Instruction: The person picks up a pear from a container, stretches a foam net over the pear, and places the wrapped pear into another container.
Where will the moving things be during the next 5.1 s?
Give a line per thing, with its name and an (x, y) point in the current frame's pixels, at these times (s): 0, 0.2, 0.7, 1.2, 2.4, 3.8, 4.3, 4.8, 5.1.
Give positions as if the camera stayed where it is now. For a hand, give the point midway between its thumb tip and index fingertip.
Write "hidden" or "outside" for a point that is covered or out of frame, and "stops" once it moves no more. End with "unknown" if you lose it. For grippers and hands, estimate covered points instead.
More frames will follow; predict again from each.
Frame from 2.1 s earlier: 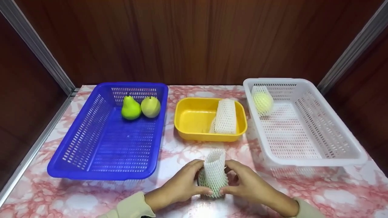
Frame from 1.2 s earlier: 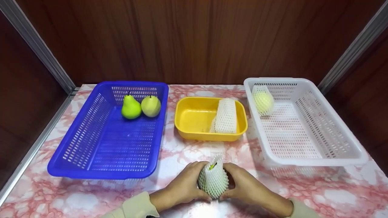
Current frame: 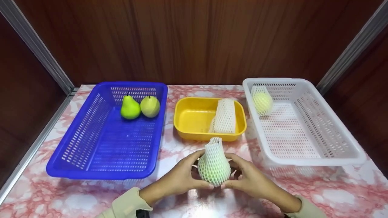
green pear in white foam net: (214, 167) (214, 167) (214, 167) (211, 156) (211, 153) (214, 155) (212, 154) (213, 156) (214, 158)
left hand: (215, 165) (215, 166) (215, 167) (211, 156) (201, 143) (207, 149) (203, 146) (208, 151) (211, 154)
right hand: (222, 168) (223, 169) (223, 168) (224, 156) (228, 152) (224, 153) (228, 152) (223, 155) (222, 158)

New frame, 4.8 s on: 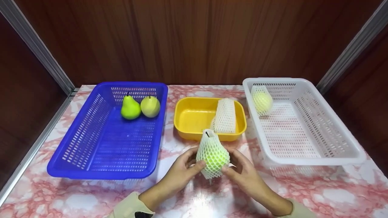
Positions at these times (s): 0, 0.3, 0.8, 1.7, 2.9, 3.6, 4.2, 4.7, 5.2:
green pear in white foam net: (213, 156) (214, 158) (215, 162) (243, 139) (293, 68) (293, 91) (286, 102) stops
left hand: (208, 150) (211, 154) (213, 157) (220, 143) (272, 150) stops
right hand: (223, 155) (222, 157) (222, 160) (249, 139) (293, 69) (296, 92) (293, 100) (295, 99) (298, 93)

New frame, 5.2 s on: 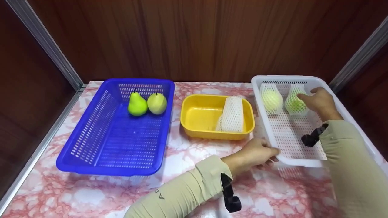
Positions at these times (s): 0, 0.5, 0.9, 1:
left hand: (280, 151) (272, 143) (248, 126) (236, 117)
right hand: (309, 91) (309, 84) (303, 78) (302, 76)

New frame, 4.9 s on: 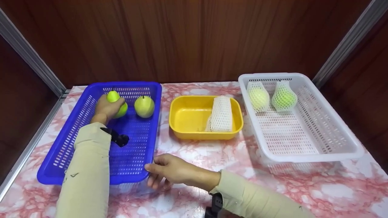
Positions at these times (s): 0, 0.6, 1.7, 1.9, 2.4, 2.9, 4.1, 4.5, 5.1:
bright green pear: (117, 104) (115, 98) (161, 126) (174, 137) (192, 146) (199, 149) (207, 163) (210, 170) (210, 170)
left hand: (122, 97) (121, 90) (166, 112) (179, 123) (192, 130) (194, 135) (208, 158) (213, 168) (212, 169)
right hand: (148, 170) (166, 161) (203, 126) (202, 125) (198, 140) (200, 141) (211, 160) (214, 168) (214, 168)

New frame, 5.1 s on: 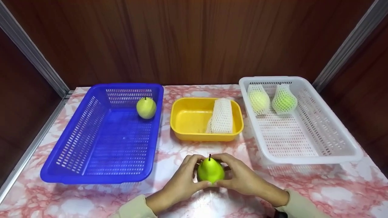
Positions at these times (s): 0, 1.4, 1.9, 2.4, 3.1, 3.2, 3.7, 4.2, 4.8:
white foam net sleeve: (222, 116) (222, 116) (222, 116) (222, 116) (222, 116) (222, 116) (222, 115) (222, 113) (221, 103)
left hand: (213, 170) (190, 134) stops
right hand: (214, 169) (216, 165) (221, 147) (227, 118) (227, 104) (225, 108) (225, 114) (227, 110) (228, 100)

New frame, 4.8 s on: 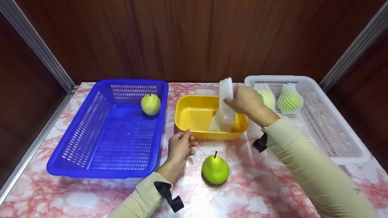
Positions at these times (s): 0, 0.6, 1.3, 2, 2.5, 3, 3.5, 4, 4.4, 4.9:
white foam net sleeve: (227, 101) (231, 93) (226, 99) (222, 142) (218, 149) (213, 149) (213, 142) (211, 148) (213, 158) (214, 158)
left hand: (195, 131) (194, 131) (194, 133) (209, 131) (206, 130) (209, 130) (203, 130) (202, 145) (208, 154) (209, 158)
right hand: (233, 99) (239, 97) (234, 103) (229, 135) (229, 133) (222, 130) (227, 135) (225, 145) (224, 152) (225, 153)

